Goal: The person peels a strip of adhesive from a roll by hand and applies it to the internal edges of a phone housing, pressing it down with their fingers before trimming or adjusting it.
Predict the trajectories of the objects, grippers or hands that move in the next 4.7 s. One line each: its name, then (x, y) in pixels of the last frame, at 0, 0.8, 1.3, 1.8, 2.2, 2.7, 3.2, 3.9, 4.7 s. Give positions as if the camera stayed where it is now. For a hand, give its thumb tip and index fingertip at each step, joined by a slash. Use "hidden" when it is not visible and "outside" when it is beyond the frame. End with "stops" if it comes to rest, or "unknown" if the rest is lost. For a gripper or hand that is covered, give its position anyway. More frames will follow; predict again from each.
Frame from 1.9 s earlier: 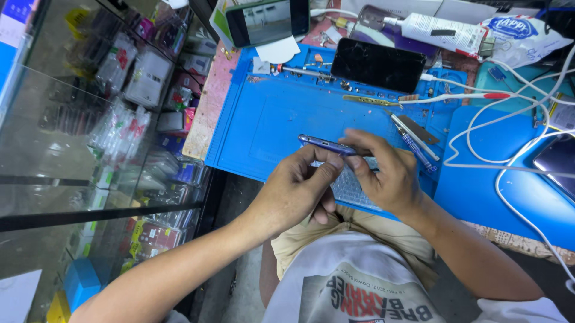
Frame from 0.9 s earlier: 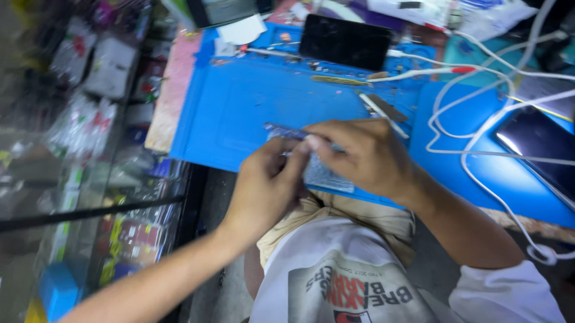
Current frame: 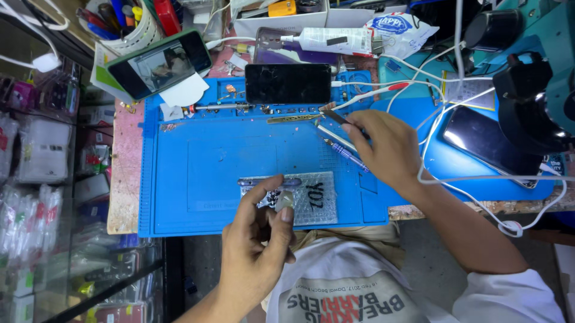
purple-blue smartphone with black screen: (270, 185) (254, 195) (255, 194) (280, 189) (338, 188) (316, 206) (247, 182) stops
roll of clear adhesive tape: (284, 206) (278, 207) (276, 208) (284, 218) (287, 273) (285, 246) (267, 259) (274, 261) (264, 272)
flat brown metal blade: (336, 118) (317, 179) (347, 184) (331, 166) stops
left hand: (288, 213)/(281, 182) (279, 201)/(280, 164) (278, 203)/(280, 166) (283, 220)/(284, 178) (288, 268)/(300, 255) (287, 242)/(299, 234) (268, 258)/(276, 235) (264, 276)/(263, 241) (278, 283)/(267, 256)
right hand: (346, 130)/(350, 122) (326, 188)/(327, 182) (352, 189)/(352, 181) (311, 186)/(314, 167) (387, 186)/(374, 169) (359, 177)/(333, 168) (307, 154)/(274, 136) (302, 254)/(293, 216) (279, 259)/(280, 251)

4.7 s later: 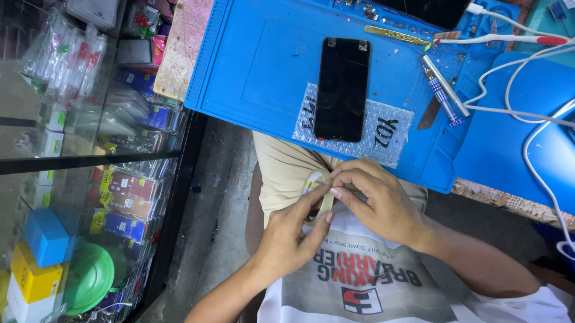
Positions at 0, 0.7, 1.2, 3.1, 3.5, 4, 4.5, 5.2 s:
purple-blue smartphone with black screen: (342, 89) (342, 89) (336, 93) hidden (375, 104) (461, 66) (461, 70) (452, 61)
roll of clear adhesive tape: (318, 197) (310, 177) (315, 177) (384, 123) (393, 114) (416, 90) (413, 85) (416, 81)
flat brown metal blade: (429, 112) (429, 112) (429, 112) (429, 112) (429, 112) (429, 112) (429, 112) (443, 101)
left hand: (329, 213)/(326, 183) (317, 182)/(306, 180) (317, 186)/(311, 159) (408, 78)/(399, 85) (361, 88)/(371, 108) (403, 101)/(426, 35) (410, 98)/(423, 40) (424, 86)/(416, 24)
right hand: (335, 191)/(337, 183) (319, 136)/(325, 131) (317, 142)/(320, 126) unknown

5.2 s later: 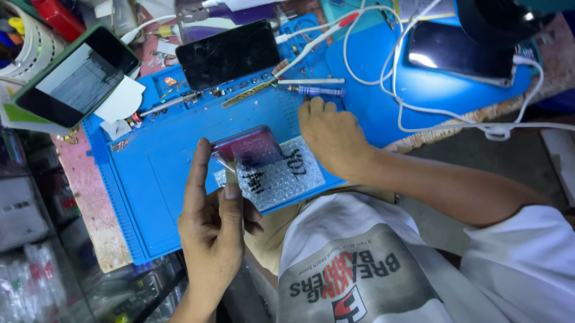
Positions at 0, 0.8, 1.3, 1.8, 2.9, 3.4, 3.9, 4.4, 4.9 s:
purple-blue smartphone with black screen: (246, 148) (239, 157) (233, 157) (238, 163) (205, 162) (213, 173) (206, 179) stops
roll of clear adhesive tape: (231, 181) (210, 187) (208, 198) (213, 205) (270, 240) (243, 252) (273, 245) (263, 243) (280, 231)
flat brown metal blade: (322, 113) (315, 101) hidden hidden (338, 81) (324, 80) stops
left hand: (234, 187)/(202, 145) (216, 190)/(189, 145) (211, 196)/(190, 148) (213, 202)/(195, 151) (253, 229)/(243, 195) (254, 264)/(233, 235) (292, 259)/(267, 231) (281, 264)/(253, 236) (292, 243)/(283, 234)
right hand: (318, 125)/(313, 100) (302, 134)/(303, 116) (231, 180)/(205, 180) (254, 178)/(236, 175) (221, 182)/(213, 173) (243, 227)/(233, 207) (277, 241)/(272, 232) (260, 208)/(260, 198) (254, 201)/(252, 191)

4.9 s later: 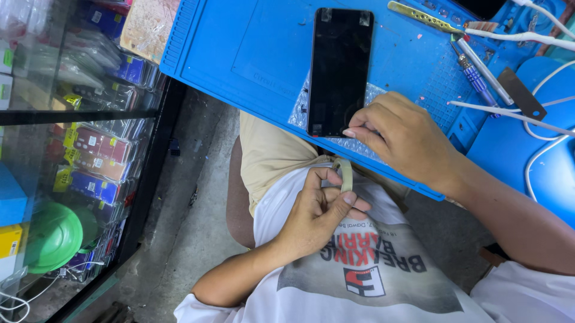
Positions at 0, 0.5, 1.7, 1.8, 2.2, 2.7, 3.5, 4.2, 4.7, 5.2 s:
purple-blue smartphone with black screen: (340, 73) (339, 95) (396, 83) (394, 76) (389, 59) (405, 62) (422, 62) (415, 108) (340, 93) (340, 93)
roll of clear adhesive tape: (342, 178) (318, 172) (348, 155) (356, 144) (387, 96) (392, 100) (402, 110) (315, 180) (311, 176) (311, 176)
flat brown metal blade: (521, 93) (521, 93) (521, 93) (521, 93) (521, 93) (562, 66) (527, 58) (499, 51) stops
left hand: (349, 198)/(340, 182) (321, 176)/(324, 157) (385, 98)/(386, 110) (383, 102)/(383, 109) (384, 112)/(381, 51) (407, 99)/(416, 29) (415, 108)/(443, 27) (315, 177)/(321, 141) (312, 192)/(307, 154) (329, 205)/(326, 164)
right hand: (352, 134)/(360, 124) (340, 164)/(344, 142) (408, 111)/(408, 83) (405, 109)/(412, 86) (479, 75)/(486, 51) (548, 80)/(555, 75) (482, 80)/(519, 24) (456, 129)/(462, 110) (351, 175)/(360, 139) (336, 185)/(335, 167)

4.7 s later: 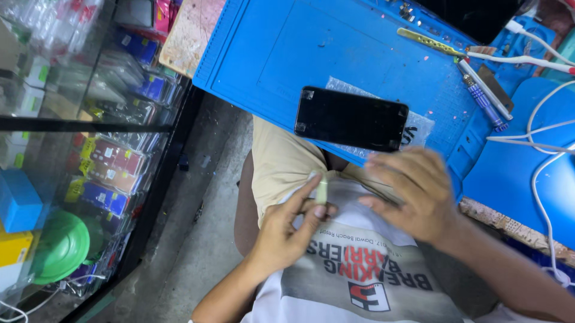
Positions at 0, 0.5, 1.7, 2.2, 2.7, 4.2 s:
purple-blue smartphone with black screen: (351, 119) (351, 119) (345, 124) (332, 124) (352, 131) (355, 117)
roll of clear adhesive tape: (321, 194) (321, 194) (320, 170) (332, 166) (325, 176) (312, 185)
left hand: (321, 208)/(318, 172) (337, 222)/(336, 183) (326, 182)/(316, 155) (323, 138)/(341, 148) (330, 130)/(345, 137) (316, 200)/(318, 158)
right hand: (360, 194)/(369, 161) (344, 203)/(343, 186) (345, 155)/(338, 124) (351, 147)/(337, 122) (356, 134)/(348, 111) (332, 183)/(334, 158)

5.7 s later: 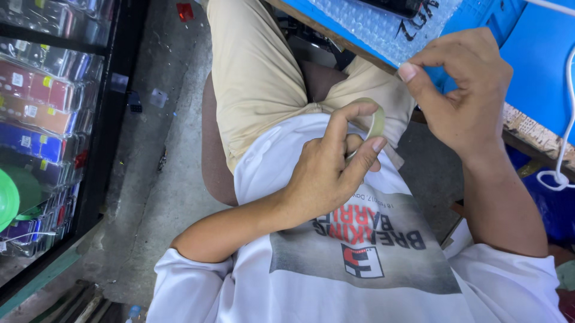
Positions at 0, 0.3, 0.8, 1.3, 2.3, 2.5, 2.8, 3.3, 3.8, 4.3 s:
purple-blue smartphone with black screen: (391, 5) (391, 5) (391, 5) (391, 5) (391, 5) outside outside outside outside outside
roll of clear adhesive tape: (367, 127) (350, 98) (377, 130) (379, 133) (363, 123) (356, 117) (358, 113) (402, 80) (392, 75) (416, 64)
left hand: (376, 145)/(367, 106) (355, 125)/(342, 97) (357, 174)/(360, 105) (367, 178)/(392, 123) (371, 140)/(361, 120) (368, 131)/(358, 94) (377, 92)/(381, 52) (416, 51)/(423, 54) (420, 32)/(411, 55) (438, 50)/(420, 27)
right hand: (416, 76)/(415, 72) (383, 25)/(387, 24) (456, 49)/(433, 48) (404, 112)/(396, 100) (396, 50)/(414, 25) (398, 73)/(408, 33) (423, 51)/(426, 25) (432, 44)/(443, 19) (439, 44)/(439, 15) (439, 33)/(447, 18)

